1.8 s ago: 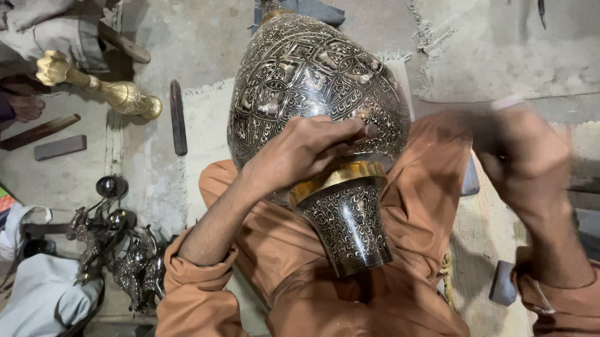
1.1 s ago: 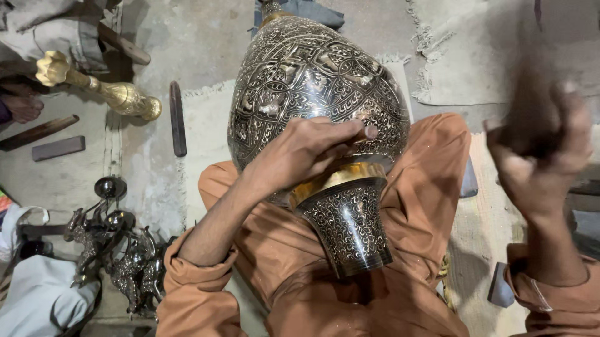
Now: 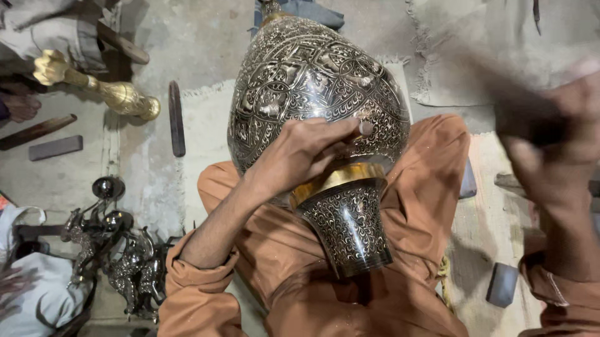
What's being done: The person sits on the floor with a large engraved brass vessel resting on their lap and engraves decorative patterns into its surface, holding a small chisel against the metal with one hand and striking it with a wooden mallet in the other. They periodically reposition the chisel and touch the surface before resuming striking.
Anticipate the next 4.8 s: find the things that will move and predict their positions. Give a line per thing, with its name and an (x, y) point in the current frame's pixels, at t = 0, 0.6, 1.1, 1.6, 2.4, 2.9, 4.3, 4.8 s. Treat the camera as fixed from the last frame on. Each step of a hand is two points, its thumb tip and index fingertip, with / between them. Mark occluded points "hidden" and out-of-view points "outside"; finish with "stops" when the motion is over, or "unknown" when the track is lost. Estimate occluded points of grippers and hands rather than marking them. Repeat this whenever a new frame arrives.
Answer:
dark wooden mallet stick: (506, 92) (554, 103) (415, 123) (496, 101) (559, 111) (441, 127) (474, 108) (444, 110)
small engraving chisel: (358, 133) (358, 135) (351, 137) (356, 138) (363, 139) (363, 139) (319, 134) (336, 136)
left hand: (345, 150)/(361, 125) (347, 149)/(364, 128) (348, 145)/(366, 126) (340, 156)/(358, 132) (338, 148)/(362, 136) (337, 149)/(366, 131) (339, 144)/(337, 127) (336, 147)/(344, 128)
right hand: (492, 118)/(511, 107) (481, 127)/(500, 118) (472, 130)/(470, 104) (470, 135)/(508, 87) (488, 120)/(544, 83) (478, 134)/(488, 123) (483, 148)/(510, 117) (491, 144)/(510, 105)

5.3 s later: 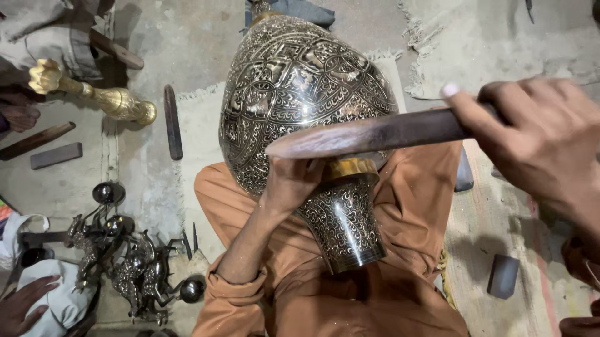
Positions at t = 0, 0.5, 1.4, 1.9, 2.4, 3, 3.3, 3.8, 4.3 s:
dark wooden mallet stick: (384, 133) (377, 120) (416, 114) (509, 52) (437, 82) (436, 91) (416, 89) (395, 100) (414, 107)
small engraving chisel: (314, 162) (331, 147) (332, 134) (328, 132) (331, 136) (330, 135) (333, 134) (334, 134) (339, 133)
left hand: (326, 149)/(326, 131) (328, 142)/(331, 139) (337, 145)/(334, 124) (331, 137)/(332, 125) (335, 140)/(332, 123) (330, 141)/(332, 125) (331, 140)/(333, 124) (333, 141)/(335, 125) (327, 146)/(335, 133)
right hand: (480, 119)/(457, 94) (474, 121)/(468, 81) (498, 127)/(494, 84) (494, 115)/(513, 71) (483, 111)/(523, 49) (482, 117)/(493, 92) (469, 105)/(477, 83) (459, 108)/(484, 59) (453, 115)/(455, 69)

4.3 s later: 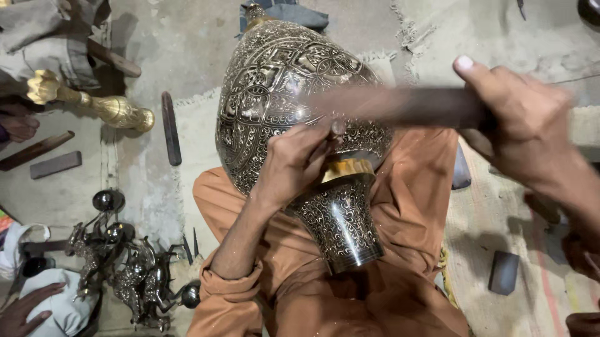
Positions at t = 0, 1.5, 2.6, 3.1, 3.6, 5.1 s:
dark wooden mallet stick: (408, 107) (381, 99) (391, 84) (386, 100) (391, 98) (355, 112)
small engraving chisel: (335, 134) (328, 131) (332, 125) (330, 131) (318, 134) (321, 143)
left hand: (324, 148)/(331, 134) (327, 139)/(334, 126) (328, 141)/(333, 126) (330, 140)/(337, 125) (329, 135)/(331, 128) (332, 142)/(326, 147)
right hand: (447, 113)/(447, 68) (471, 100)/(467, 75) (478, 96)/(469, 51) (481, 90)/(461, 62) (480, 97)/(460, 60) (439, 101)/(419, 56)

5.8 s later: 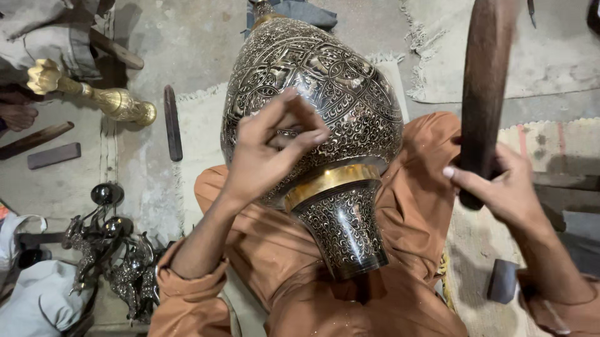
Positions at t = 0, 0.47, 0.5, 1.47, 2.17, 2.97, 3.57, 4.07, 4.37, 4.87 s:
dark wooden mallet stick: (484, 98) (453, 112) (464, 99) (452, 49) (386, 101) (387, 91) (423, 69) (413, 40) (405, 52) (381, 65)
small engraving chisel: (306, 116) (338, 111) (335, 109) (329, 119) (326, 132) (327, 126) (321, 114) stops
left hand: (317, 132)/(316, 110) (345, 129)/(343, 89) (343, 127)/(339, 89) (341, 128)/(334, 115) (333, 133)/(337, 123) (331, 134)/(334, 124) (329, 124)/(327, 103) (334, 126)/(326, 103) (334, 128)/(325, 108) (333, 127)/(328, 108)
right hand: (454, 171)/(465, 149) (454, 178)/(462, 139) (457, 172)/(470, 132) (545, 76)/(527, 67) (507, 94)/(491, 49) (500, 103)/(467, 71) (526, 88)/(512, 56) (508, 82)/(491, 48) (497, 80)/(475, 43) (489, 91)/(471, 49)

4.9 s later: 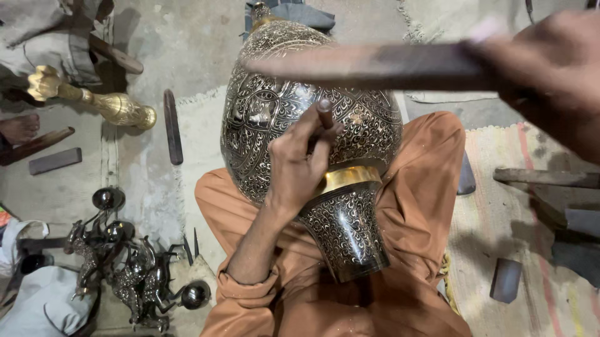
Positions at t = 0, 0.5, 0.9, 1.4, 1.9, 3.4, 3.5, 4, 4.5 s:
dark wooden mallet stick: (380, 66) (392, 66) (387, 85) (474, 46) (390, 77) (451, 57) (557, 51) (474, 46) (411, 80)
small engraving chisel: (325, 115) (327, 113) (330, 116) (334, 112) (334, 111) (340, 108) (343, 108) stops
left hand: (333, 128)/(327, 110) (331, 128)/(329, 110) (331, 128)/(332, 111) (336, 127)/(338, 95) (337, 129)/(337, 105) (333, 127)/(349, 94) (340, 131)/(349, 93) (341, 134)/(351, 99) (343, 134)/(351, 114)
right hand: (488, 90)/(469, 49) (499, 84)/(468, 47) (477, 106)/(458, 49) (484, 94)/(499, 35) (488, 100)/(479, 59) (483, 105)/(493, 95) (489, 102)/(502, 90) (493, 107)/(520, 55) (489, 111)/(496, 79)

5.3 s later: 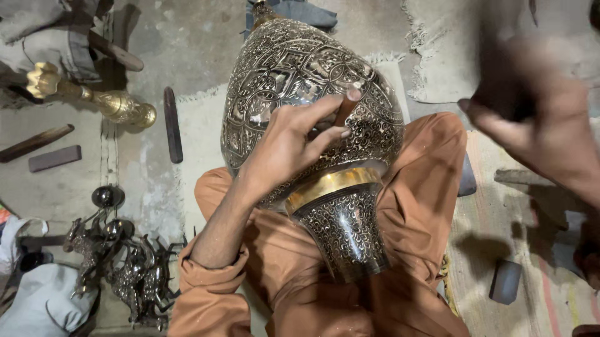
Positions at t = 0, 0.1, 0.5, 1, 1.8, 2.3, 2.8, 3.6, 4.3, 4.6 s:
dark wooden mallet stick: (502, 51) (415, 75) (493, 50) (429, 69) (404, 83) (474, 44) (455, 52) (409, 79) (418, 223) (409, 232)
small engraving chisel: (347, 107) (347, 108) (346, 113) (347, 109) (346, 111) (344, 104) (345, 106) (333, 117) (322, 211) (375, 230)
left hand: (342, 133)/(350, 99) (344, 134)/(352, 103) (340, 135)/(349, 104) (344, 131)/(351, 106) (346, 130)/(352, 105) (344, 129)/(349, 99) (343, 130)/(350, 104) (334, 133)/(339, 104) (333, 227)/(335, 202) (362, 246)/(365, 229)
right hand: (475, 106)/(493, 57) (480, 111)/(480, 63) (493, 111)/(533, 42) (500, 114)/(493, 72) (480, 116)/(485, 56) (486, 108)/(528, 29) (474, 116)/(485, 50) (495, 120)/(491, 69) (417, 254)/(432, 237) (423, 236)/(434, 219)

